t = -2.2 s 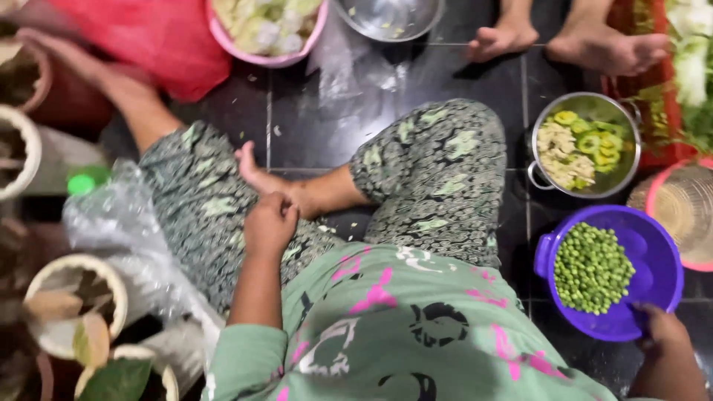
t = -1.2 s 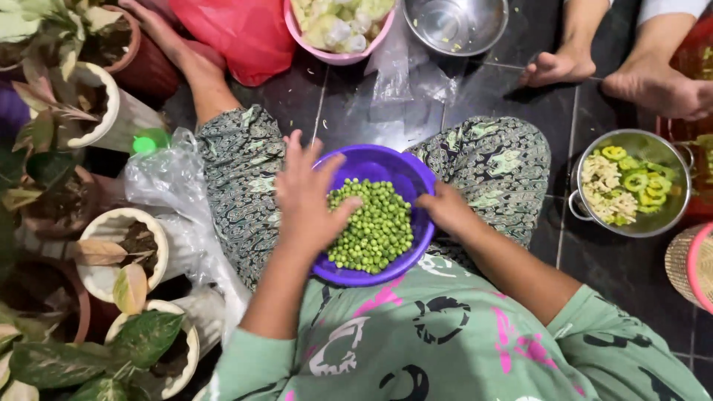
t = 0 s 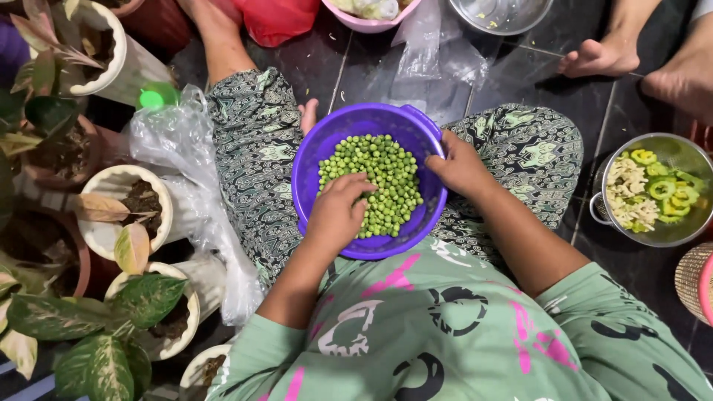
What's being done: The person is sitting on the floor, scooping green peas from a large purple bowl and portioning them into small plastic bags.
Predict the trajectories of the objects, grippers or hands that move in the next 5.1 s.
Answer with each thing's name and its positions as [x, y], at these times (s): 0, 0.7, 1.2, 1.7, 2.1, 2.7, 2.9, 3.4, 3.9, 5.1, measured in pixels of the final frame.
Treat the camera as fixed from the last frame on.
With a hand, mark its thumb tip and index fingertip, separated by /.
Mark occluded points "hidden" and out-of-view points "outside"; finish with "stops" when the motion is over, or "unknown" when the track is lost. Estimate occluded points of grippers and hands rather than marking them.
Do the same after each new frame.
small clear plastic bag: hidden [436, 92] [429, 93] [407, 89] [295, 137] [413, 167] [381, 137] [365, 156] [350, 150] [381, 186]
left hand: [362, 202]/[374, 188] [382, 219]/[385, 200] [390, 220]/[391, 201] [377, 194]/[379, 177] [320, 158]/[322, 130] [361, 153]/[372, 159] [242, 121]/[168, 82] [378, 213]/[376, 206] [369, 206]/[371, 201] [400, 237]/[399, 233]
right hand: [419, 167]/[420, 149] [449, 79]/[456, 66] [479, 91]/[475, 78] [449, 111]/[444, 77] [379, 239]/[359, 230] [465, 170]/[454, 147] [476, 209]/[484, 173] [382, 211]/[390, 204] [389, 201]/[399, 200] [415, 212]/[417, 220]

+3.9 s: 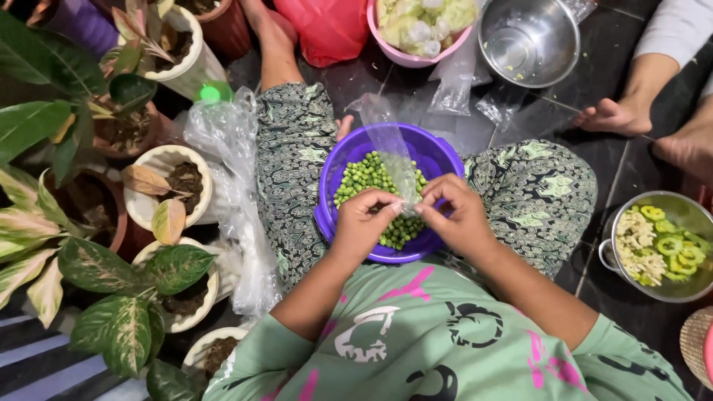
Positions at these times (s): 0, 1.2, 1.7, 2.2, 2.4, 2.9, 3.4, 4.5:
small clear plastic bag: [390, 154] [413, 189] [405, 191] [403, 172] [392, 172] [396, 189] [406, 193] [394, 183]
left hand: [400, 205]/[402, 202] [425, 237]/[423, 234] [382, 187]/[387, 193] [422, 225]/[414, 208] [418, 207]/[423, 206] [413, 210]/[419, 220] [437, 240]/[436, 217] [388, 200]/[393, 195]
right hand: [417, 206]/[426, 205] [441, 217]/[441, 225] [414, 228]/[422, 193] [439, 201]/[436, 197] [429, 202]/[437, 201] [427, 200]/[431, 191] [429, 194]/[439, 192] [420, 201]/[433, 188]

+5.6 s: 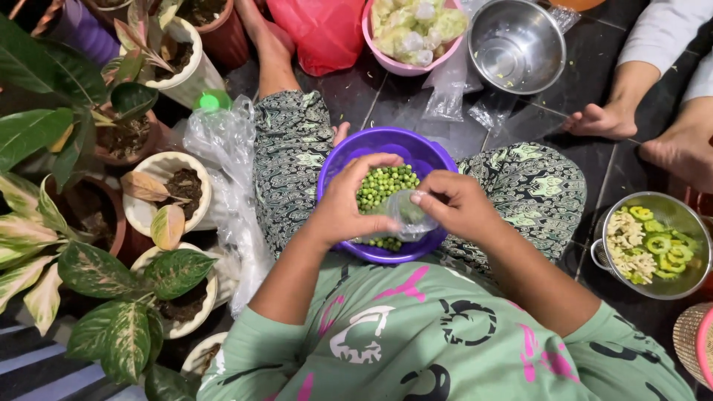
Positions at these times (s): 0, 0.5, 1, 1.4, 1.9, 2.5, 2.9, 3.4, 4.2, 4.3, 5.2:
small clear plastic bag: [410, 214] [398, 188] [399, 200] [394, 203] [385, 201] [345, 181] [348, 183] [372, 185] [385, 195] [385, 196] [367, 193]
left hand: [408, 234]/[400, 147] [411, 215]/[398, 163] [410, 227]/[408, 187] [403, 231]/[407, 180] [401, 229]/[402, 180] [375, 185]/[345, 153] [374, 189]/[349, 157] [391, 201]/[372, 169] [406, 208]/[387, 174] [403, 209]/[385, 175] [391, 194]/[363, 161]
right hand: [417, 196]/[418, 205] [405, 224]/[403, 190] [405, 219]/[396, 216] [409, 229]/[386, 193] [415, 214]/[384, 200] [378, 229]/[381, 196] [390, 213]/[384, 202] [435, 149]/[422, 158] [398, 173]/[391, 188] [411, 160]/[394, 178] [407, 172]/[400, 179]

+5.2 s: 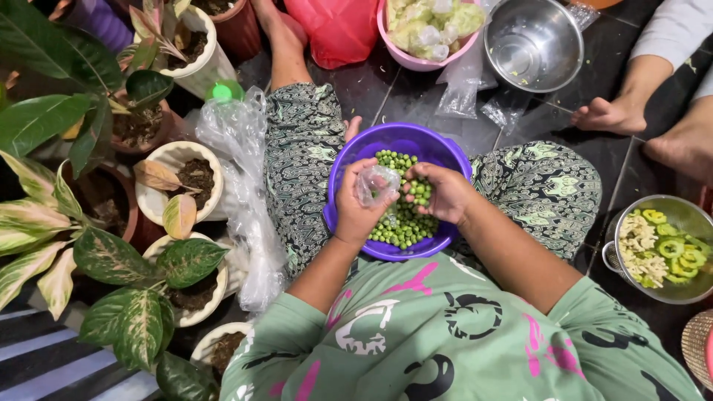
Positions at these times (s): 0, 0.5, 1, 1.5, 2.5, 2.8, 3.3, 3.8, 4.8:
small clear plastic bag: [377, 187] [385, 188] [374, 188] [372, 189] [373, 188] [361, 195] [392, 183] [421, 177] [478, 222]
left hand: [401, 189]/[373, 155] [410, 201]/[387, 164] [392, 191]/[367, 158] [393, 190]/[365, 156] [393, 195]/[371, 162] [374, 199]/[352, 175] [408, 190]/[394, 160] [429, 186]/[397, 123] [454, 250]/[453, 236]
right hand: [416, 168]/[409, 175] [408, 146]/[408, 152] [413, 142]/[403, 146] [403, 218]/[398, 213] [442, 163]/[466, 128] [432, 160]/[441, 147] [444, 188]/[452, 143] [414, 182]/[397, 169] [571, 151]/[549, 160]

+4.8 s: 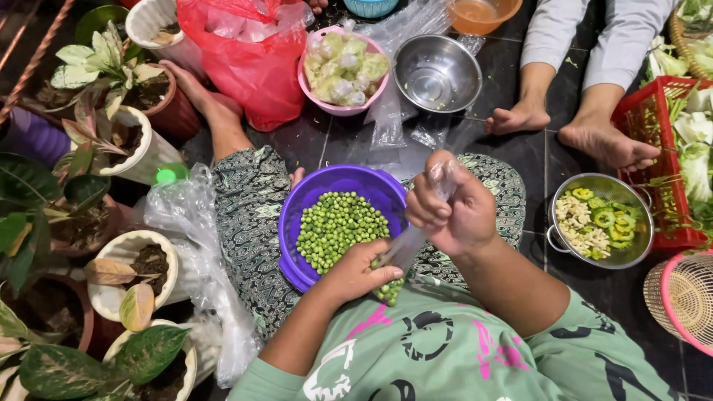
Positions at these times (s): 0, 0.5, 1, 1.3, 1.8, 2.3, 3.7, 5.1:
small clear plastic bag: [408, 243] [413, 250] [415, 245] [410, 243] [360, 263] [357, 245] [368, 239] [386, 251]
left hand: [401, 273]/[399, 259] [405, 281]/[397, 274] [409, 284]/[403, 274] [401, 275]/[398, 272] [358, 268]/[358, 265] [327, 252]/[328, 250] [369, 228]/[375, 219] [374, 234]/[370, 227]
right hand: [451, 167]/[436, 179] [540, 148]/[475, 169] [518, 154]/[457, 179] [505, 172]/[448, 188] [372, 263]/[376, 257] [393, 243]/[399, 249] [360, 248]/[375, 238] [383, 238]/[379, 233]

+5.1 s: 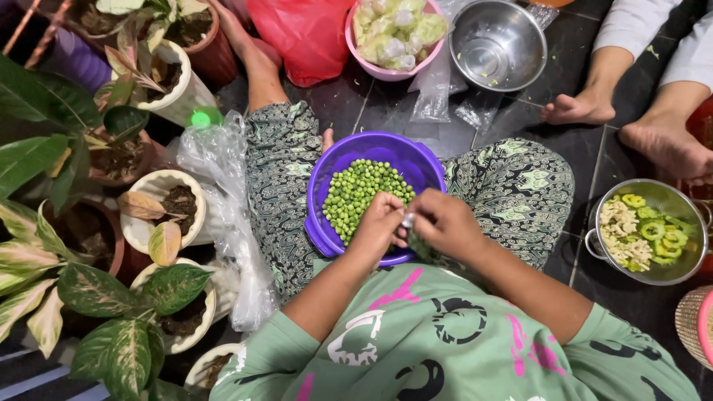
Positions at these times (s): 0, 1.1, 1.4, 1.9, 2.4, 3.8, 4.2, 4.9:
small clear plastic bag: [413, 232] [473, 75] stops
small clear plastic bag: hidden [419, 112] [407, 113] [408, 133] [423, 143] [339, 164] [350, 169] [364, 156]
left hand: [404, 212]/[400, 204] [346, 204]/[347, 201] [371, 208]/[370, 200] [314, 217]/[323, 184] [335, 201]/[328, 179] [281, 198]/[279, 194] [278, 194]/[274, 187] [367, 216]/[362, 203]
right hand: [413, 218]/[410, 213] [428, 124]/[428, 119] [444, 125]/[429, 114] [433, 178]/[429, 152] [430, 202]/[431, 173] [422, 140]/[388, 162] [413, 151]/[417, 160] [377, 223]/[369, 209]

